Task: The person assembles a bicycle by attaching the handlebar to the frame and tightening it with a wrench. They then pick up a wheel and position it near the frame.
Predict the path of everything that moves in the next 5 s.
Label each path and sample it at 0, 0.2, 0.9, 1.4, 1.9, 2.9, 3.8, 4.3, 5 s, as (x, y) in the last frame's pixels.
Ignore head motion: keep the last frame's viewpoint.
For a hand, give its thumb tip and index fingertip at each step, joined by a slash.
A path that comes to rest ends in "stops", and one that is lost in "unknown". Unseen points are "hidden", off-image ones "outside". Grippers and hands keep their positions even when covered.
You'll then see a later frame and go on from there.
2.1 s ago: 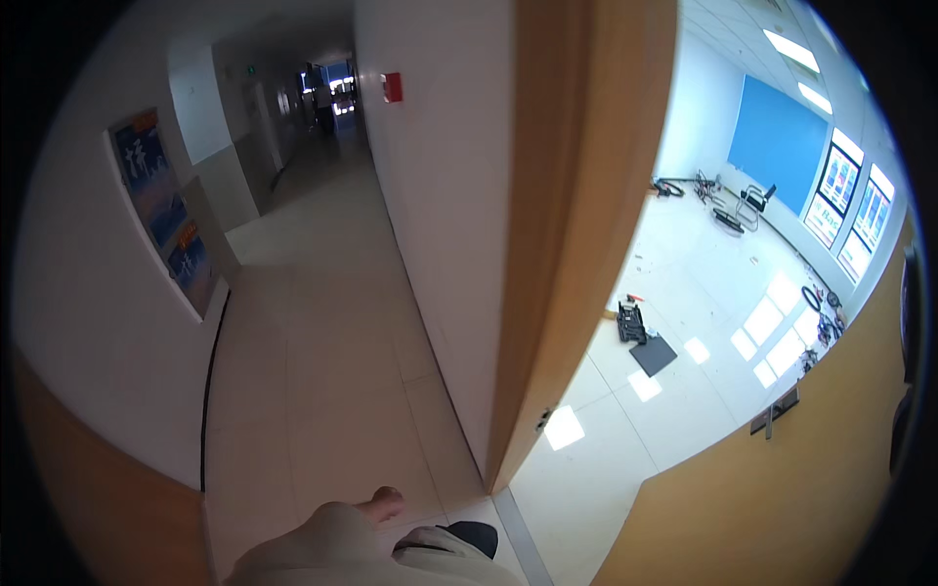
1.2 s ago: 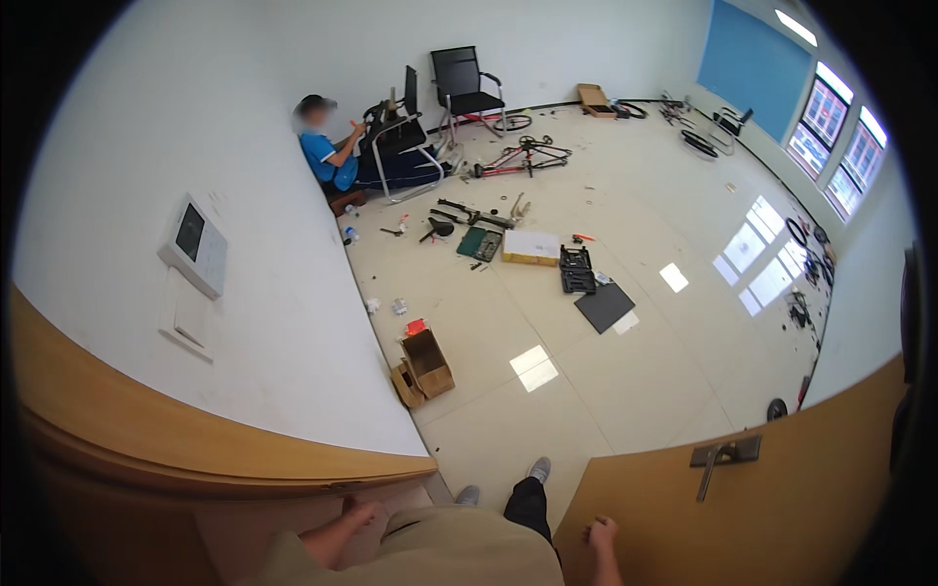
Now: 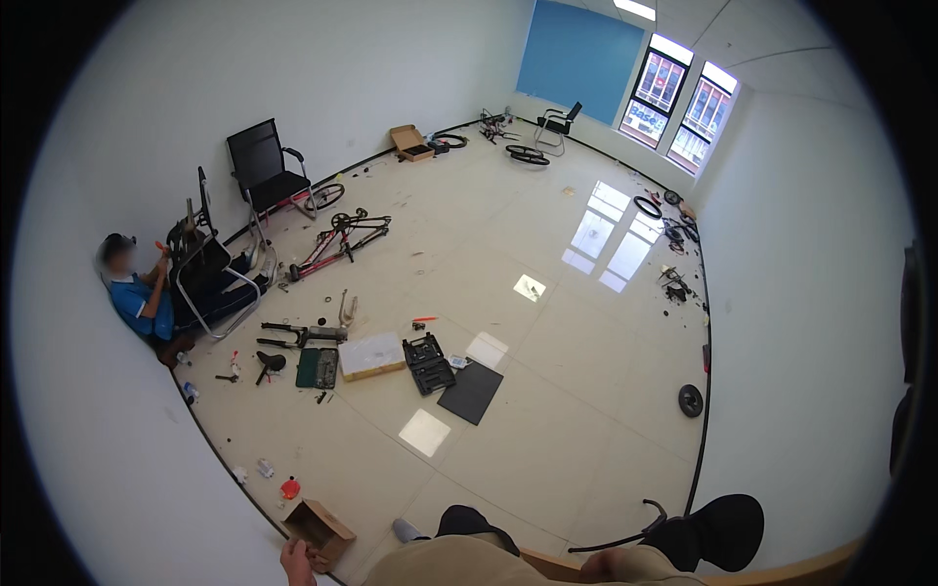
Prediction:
wooden door: (564, 568) outside outside outside outside hidden hidden hidden hidden
left hand: (307, 541)/(307, 540) (337, 571)/(338, 572) outside (388, 584)/outside (381, 584)/outside outside (457, 414)/(455, 422) (577, 284)/(572, 286) (540, 271)/(538, 276)
right hand: (589, 558)/(590, 559) (572, 541)/(572, 543) (551, 491)/(556, 494) (537, 491)/(540, 495) (550, 521)/(552, 525) (550, 539)/(546, 539) (618, 436)/(613, 437) (630, 426)/(625, 426) (666, 290)/(665, 294)

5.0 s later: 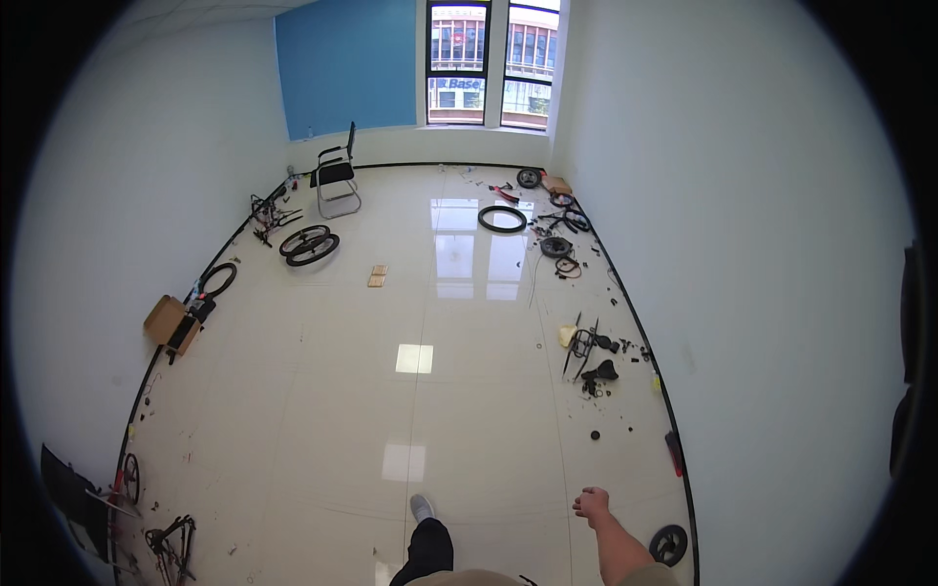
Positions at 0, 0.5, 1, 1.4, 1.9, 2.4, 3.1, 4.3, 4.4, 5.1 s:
black mesh-back armchair: (336, 171) (336, 171) (336, 171) (336, 171) (336, 171) (336, 171) (336, 171) (343, 155) (342, 156) (353, 155)
left hand: outside (339, 424)/(336, 424) (330, 411)/(328, 417) (338, 385)/(338, 392) (316, 284)/(315, 290) (302, 285)/(303, 289) (304, 225)/(304, 230) (312, 186)/(310, 193) (313, 187)/(311, 194) (323, 186)/(322, 192)
right hand: (582, 500)/(583, 493) (544, 494)/(542, 495) (514, 368)/(513, 371) (477, 296)/(480, 299) (462, 289)/(465, 293) (415, 230)/(418, 235) (404, 190)/(404, 195) (365, 139)/(368, 142) (365, 140)/(368, 142) (387, 136)/(389, 138)

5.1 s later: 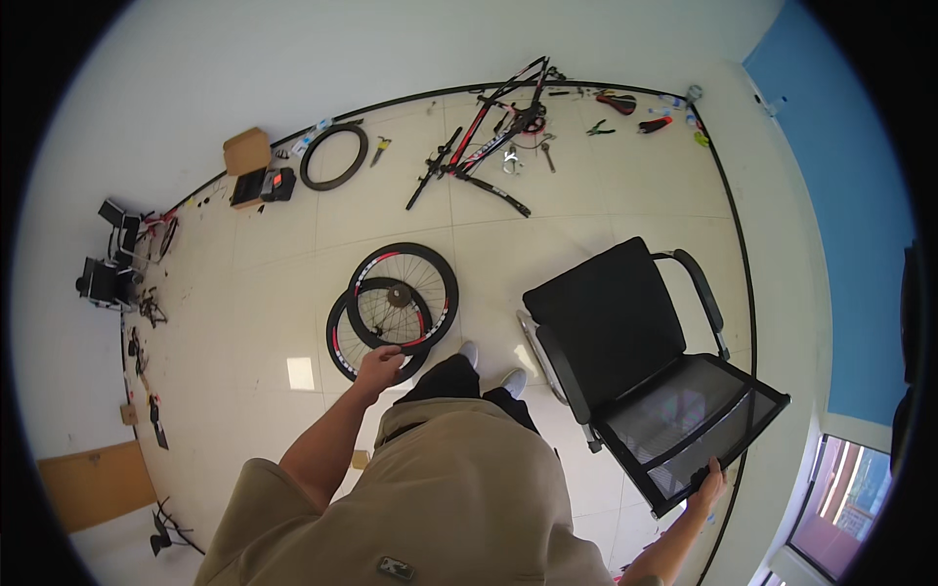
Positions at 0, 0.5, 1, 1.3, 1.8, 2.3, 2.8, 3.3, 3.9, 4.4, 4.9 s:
black mesh-back armchair: (630, 366) (626, 345) (540, 349) stops
left hand: (399, 360)/(399, 352) (370, 417)/(369, 419) (342, 371)/(348, 369) (368, 343)/(377, 340) (487, 322)/(477, 324) (570, 330)/(563, 338) (570, 299)/(567, 307) (557, 298)/(558, 307) (600, 351)/(605, 360) (484, 251)/(480, 246) (503, 227)/(491, 213)
right hand: (713, 458)/(712, 457) (719, 421)/(735, 416) (615, 353)/(618, 351) (613, 324)/(611, 323) (645, 206)/(644, 208) (656, 192)/(655, 195) (619, 152)/(616, 155) (625, 158)/(622, 160) (595, 171)/(593, 175) (554, 196)/(550, 197) (553, 193)/(548, 194)

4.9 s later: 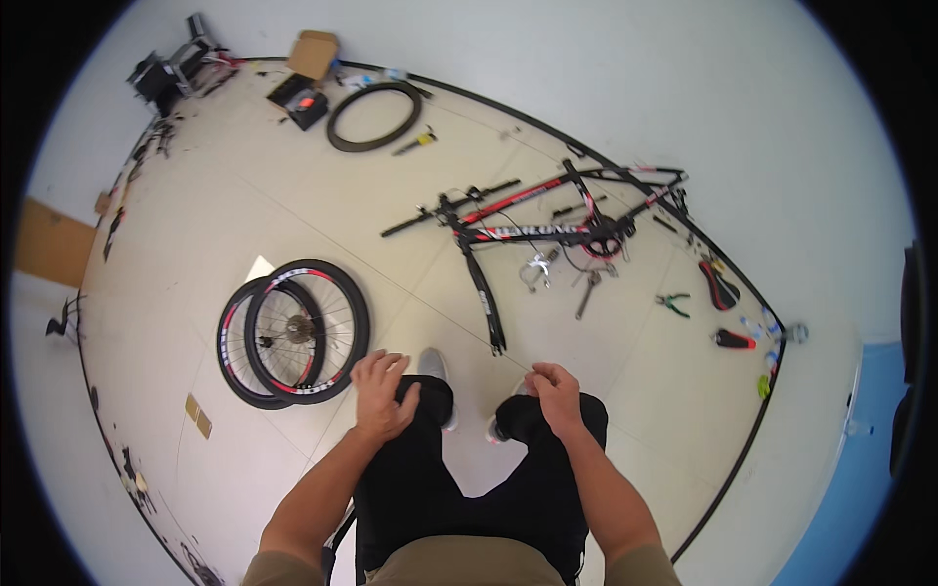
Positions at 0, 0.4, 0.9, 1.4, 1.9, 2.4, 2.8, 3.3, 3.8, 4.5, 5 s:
black and red WMLONG bicycle frame with handlebar: (538, 229) (538, 229) (538, 229) (538, 229) (538, 229) (535, 237) (541, 259) (542, 262) (534, 257) stops
left hand: (413, 388)/(407, 361) (410, 383)/(410, 366) (391, 389)/(392, 376) (396, 386)/(399, 375) (396, 389)/(403, 378) (395, 381)/(404, 369) (391, 384)/(398, 373) (390, 379)/(398, 370) (405, 380)/(416, 367) (394, 379)/(404, 348) (393, 384)/(399, 345)
right hand: (534, 377)/(529, 369) (510, 420)/(508, 412) (498, 405)/(496, 394) (555, 294)/(556, 292) (565, 235)/(573, 248) (588, 271)/(588, 268) (602, 319)/(600, 322) (591, 330)/(588, 324) (571, 308)/(574, 292) (581, 316)/(594, 315) (578, 315)/(587, 317)

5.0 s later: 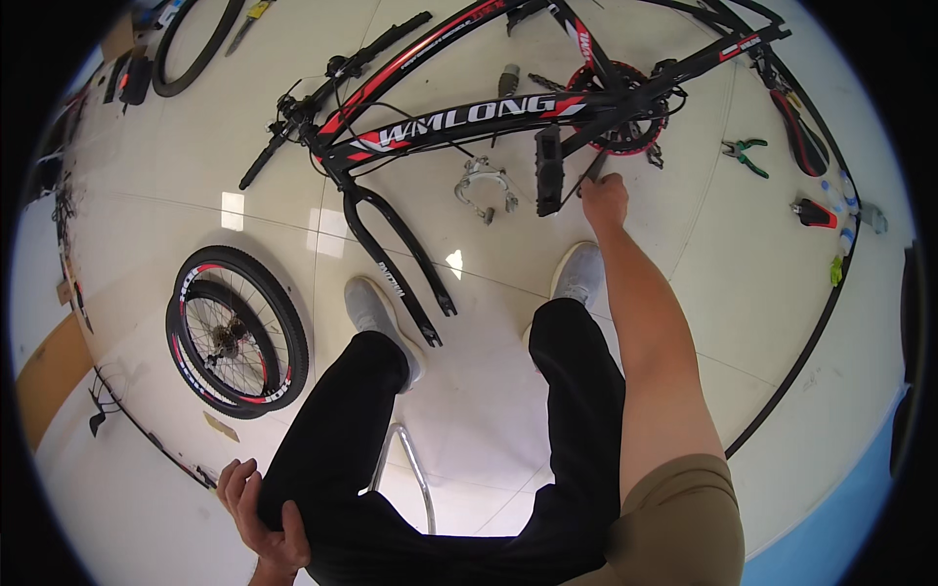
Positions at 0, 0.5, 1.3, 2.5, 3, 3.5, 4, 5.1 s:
black and red WMLONG bicycle frame with handlebar: (478, 114) (478, 114) (478, 114) (478, 113) (493, 129) (462, 182) (389, 216) (384, 219)
silver adjustable wrench: (595, 168) (625, 206) (583, 564) (419, 72) (402, 89) (335, 209) (274, 413) (321, 407)
left hand: (284, 509)/(255, 473) (290, 508)/(262, 475) (313, 510)/(290, 506) (420, 427)/(421, 397) (328, 323)/(325, 309) (258, 273)/(261, 231) (248, 254)/(238, 230) (98, 258)/(95, 232)
right hand: (591, 182)/(606, 182) (629, 234)/(625, 242) (652, 245)/(646, 217) (476, 49)/(481, 43) (512, 42)/(510, 27) (540, 181)/(531, 151) (474, 208)/(461, 189) (476, 186)/(459, 177)

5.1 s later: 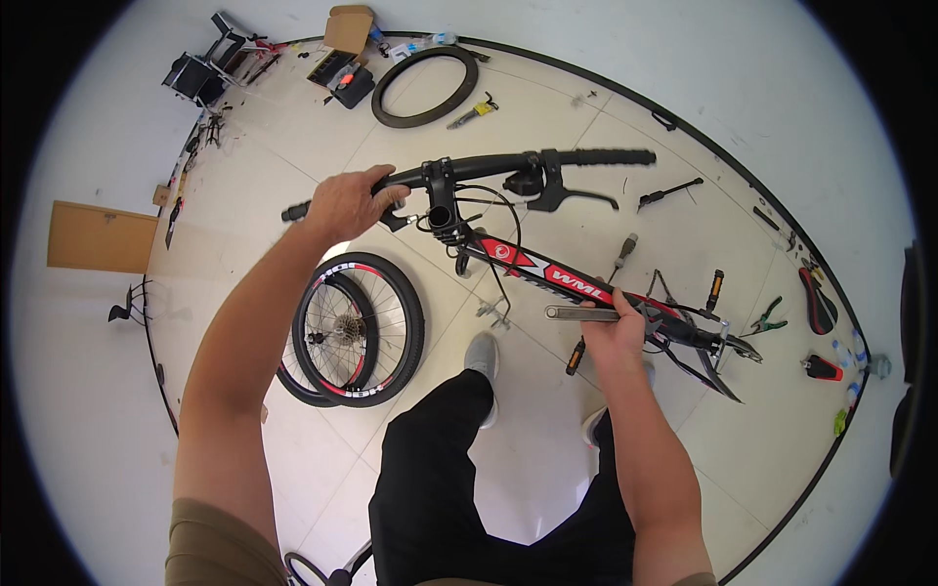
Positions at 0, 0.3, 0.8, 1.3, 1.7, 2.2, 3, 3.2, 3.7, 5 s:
black and red WMLONG bicycle frame with handlebar: (572, 286) (569, 282) (567, 281) (568, 280) (559, 295) (583, 295) (597, 295) (572, 285) (554, 283) (563, 284)
silver adjustable wrench: (589, 314) (587, 308) (584, 307) (603, 327) (598, 408) (564, 437) (702, 363) (694, 340) (683, 342) (701, 317)
left hand: (406, 189)/(388, 171) (389, 217)/(373, 232) (390, 229)/(381, 243) (404, 231)/(397, 257) (410, 225)/(403, 251) (375, 226)/(377, 214) (370, 237)/(374, 227) (373, 236)/(377, 223) (365, 205)/(364, 189) (402, 243)/(381, 227)
right hand: (617, 288)/(610, 282) (615, 283)/(607, 277) (613, 280)/(605, 277) (618, 278)/(604, 286) (597, 383)/(596, 366) (557, 432)/(558, 429) (704, 343)/(698, 342) (707, 332)/(703, 332) (686, 336)/(681, 336) (693, 319)/(695, 330)

